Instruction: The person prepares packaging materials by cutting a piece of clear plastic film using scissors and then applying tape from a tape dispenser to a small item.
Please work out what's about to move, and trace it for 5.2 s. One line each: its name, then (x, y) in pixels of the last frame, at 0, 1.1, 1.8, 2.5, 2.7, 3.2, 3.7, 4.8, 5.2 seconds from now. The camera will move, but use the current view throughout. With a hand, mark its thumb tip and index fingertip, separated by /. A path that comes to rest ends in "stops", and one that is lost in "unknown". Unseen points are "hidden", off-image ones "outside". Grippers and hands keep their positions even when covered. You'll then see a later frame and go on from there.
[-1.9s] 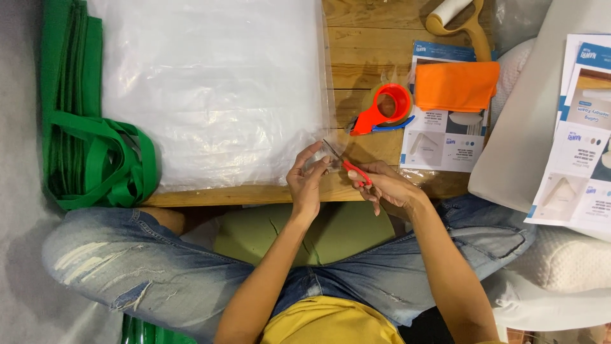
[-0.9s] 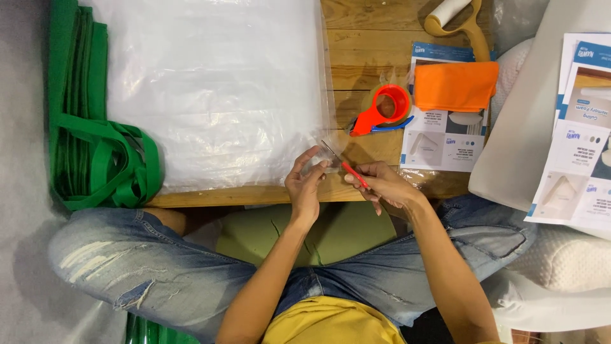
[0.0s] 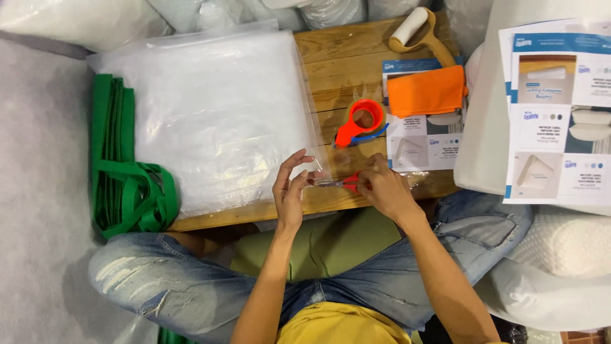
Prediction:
red-handled scissors: (342, 182) (352, 181) (352, 181) (352, 181) (352, 181) (352, 181) (347, 183) (377, 185) (372, 172)
piece of clear tape: (313, 170) (351, 172) (346, 174) (326, 178) (333, 171) (337, 169) (325, 167) (329, 171) (325, 165)
left hand: (305, 171)/(303, 151) (361, 178)/(360, 162) (352, 182)/(354, 170) (333, 179)/(327, 169) (341, 173)/(334, 162) (344, 165)/(343, 163) (333, 162)/(331, 159) (331, 172)/(332, 164) (320, 163)/(324, 166)
right hand: (356, 186)/(360, 181) (389, 104)/(393, 98) (381, 98)/(391, 98) (379, 105)/(401, 98) (385, 104)/(411, 97) (384, 122)/(398, 115) (364, 186)/(361, 182) (394, 194)/(396, 185) (382, 187)/(391, 180)

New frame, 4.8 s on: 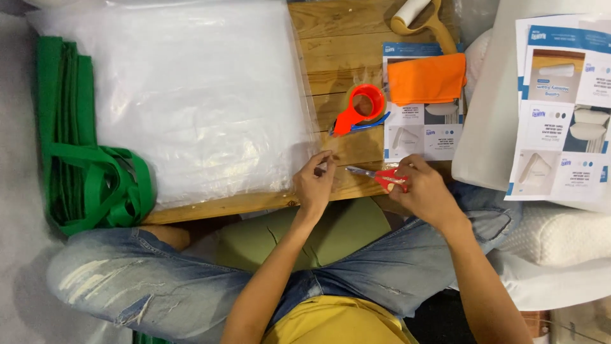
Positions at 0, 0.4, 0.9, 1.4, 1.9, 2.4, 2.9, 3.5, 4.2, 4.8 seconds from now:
red-handled scissors: (379, 177) (376, 164) (372, 156) (366, 145) (360, 142) (360, 141) (353, 142) (351, 142) (351, 144) (349, 146)
left hand: (332, 162)/(333, 154) (320, 153)/(323, 155) (329, 153)/(321, 161) (327, 155)/(321, 160) (324, 159)/(324, 163) (327, 159)/(323, 164) stops
right hand: (396, 187)/(398, 178) (385, 180)/(394, 172) (385, 164)/(395, 167) (367, 154)/(394, 154) (363, 149)/(391, 148) (367, 150)/(392, 143) (361, 144)/(383, 141) (360, 141)/(382, 140) (359, 145)/(382, 140) (357, 148)/(380, 144)

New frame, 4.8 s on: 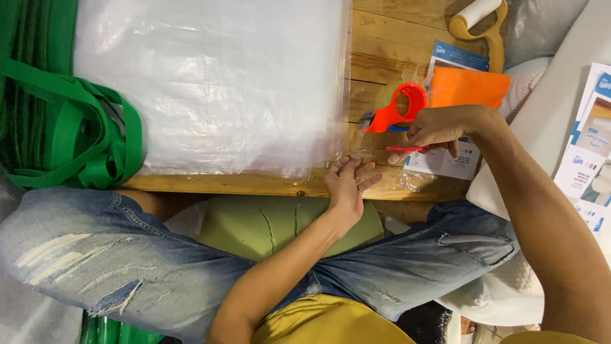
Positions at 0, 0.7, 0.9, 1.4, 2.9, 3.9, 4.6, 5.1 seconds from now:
red-handled scissors: (391, 149) (393, 150) (393, 150) (395, 153) (415, 163) (409, 146) (437, 136) (437, 130)
piece of clear tape: (357, 155) (362, 155) (363, 155) (364, 150) (365, 157) (367, 163) (366, 167) (357, 163)
left hand: (359, 158)/(350, 161) (357, 159)/(357, 158) (356, 157)/(360, 157) (357, 150)/(362, 153) (363, 157)/(365, 156) (362, 164)/(361, 166) (366, 167)/(366, 175) (362, 163)/(362, 169)
right hand: (399, 153)/(425, 155) (387, 170)/(420, 159) (398, 164)/(427, 156) (401, 163)/(429, 161) (424, 176)/(445, 177) (403, 167)/(419, 161) (406, 143)/(436, 155) (411, 136)/(440, 143)

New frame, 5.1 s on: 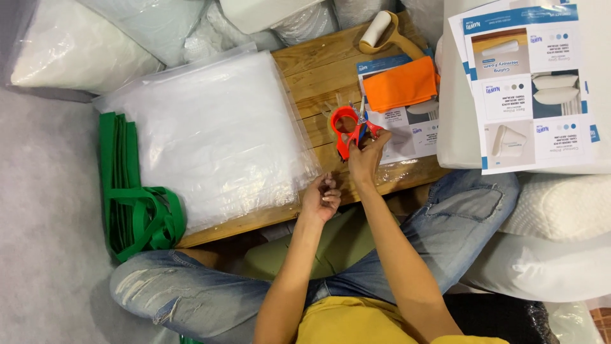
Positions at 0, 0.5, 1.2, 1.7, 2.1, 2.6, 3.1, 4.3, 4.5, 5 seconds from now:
red-handled scissors: (363, 123) (362, 129) (348, 158) (342, 167) (347, 163) (347, 163) (336, 169) (330, 167) stops
left hand: (327, 173)/(328, 177) (317, 177)/(318, 178) (322, 180)/(322, 182) (324, 180)/(324, 188) (329, 186)/(330, 187) (327, 184)/(327, 182) stops
right hand: (345, 137)/(373, 131) (346, 135)/(374, 131) (345, 171)/(363, 160) (339, 184)/(355, 172) (338, 179)/(357, 168) (330, 182)/(354, 169) (336, 184)/(352, 166) (334, 182)/(347, 163) (333, 182)/(344, 162) (338, 185)/(347, 164)

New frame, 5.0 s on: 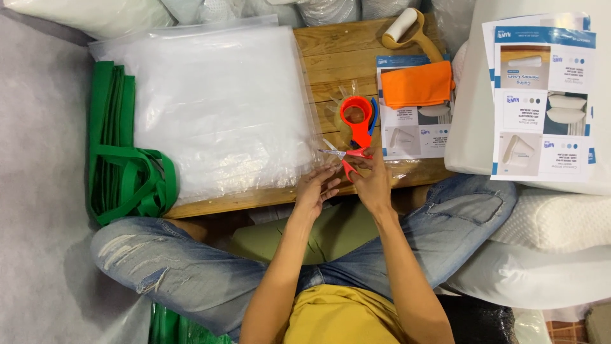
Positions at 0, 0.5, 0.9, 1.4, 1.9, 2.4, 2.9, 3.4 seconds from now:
left hand: (335, 168)/(333, 167) (331, 169)/(331, 170) (325, 169)/(331, 166) (326, 167)/(331, 167) (332, 170)/(329, 172) (329, 171)/(330, 165) (331, 172)/(328, 165) (322, 170)/(323, 164)
right hand: (349, 173)/(362, 154) (340, 173)/(357, 157) (337, 175)/(351, 156) (340, 176)/(352, 157) (338, 174)/(353, 158) (340, 176)/(353, 159) (338, 175)/(352, 161) (353, 172)/(366, 161)

